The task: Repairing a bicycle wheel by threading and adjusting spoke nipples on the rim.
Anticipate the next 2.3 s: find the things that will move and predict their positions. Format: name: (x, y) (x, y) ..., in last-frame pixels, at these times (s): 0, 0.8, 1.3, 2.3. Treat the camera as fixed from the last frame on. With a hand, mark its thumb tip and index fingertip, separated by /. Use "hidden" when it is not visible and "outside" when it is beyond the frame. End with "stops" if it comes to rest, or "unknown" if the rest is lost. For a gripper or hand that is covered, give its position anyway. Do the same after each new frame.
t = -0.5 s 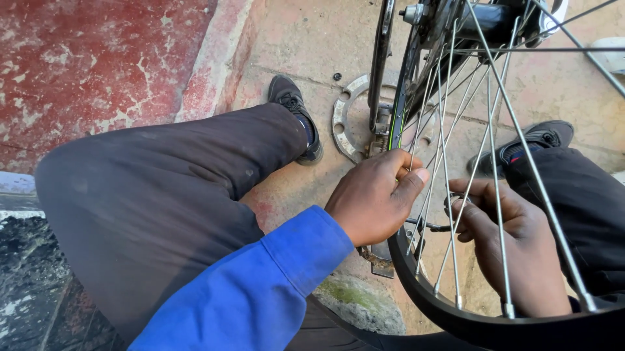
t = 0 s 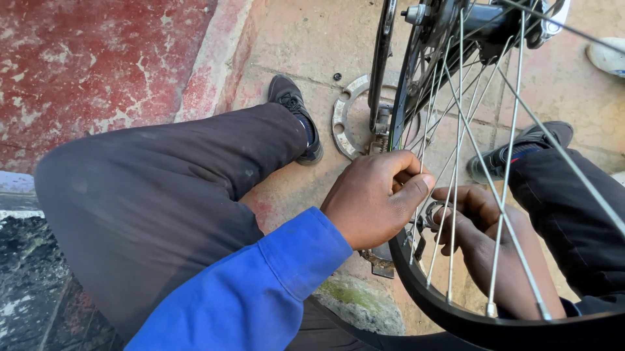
small metal spoke wrench: (433, 215) (420, 218) (417, 222) (414, 222)
right hand: (444, 214)/(430, 203) (416, 229)/(409, 216) (422, 225)/(413, 219) (402, 237)/(402, 227)

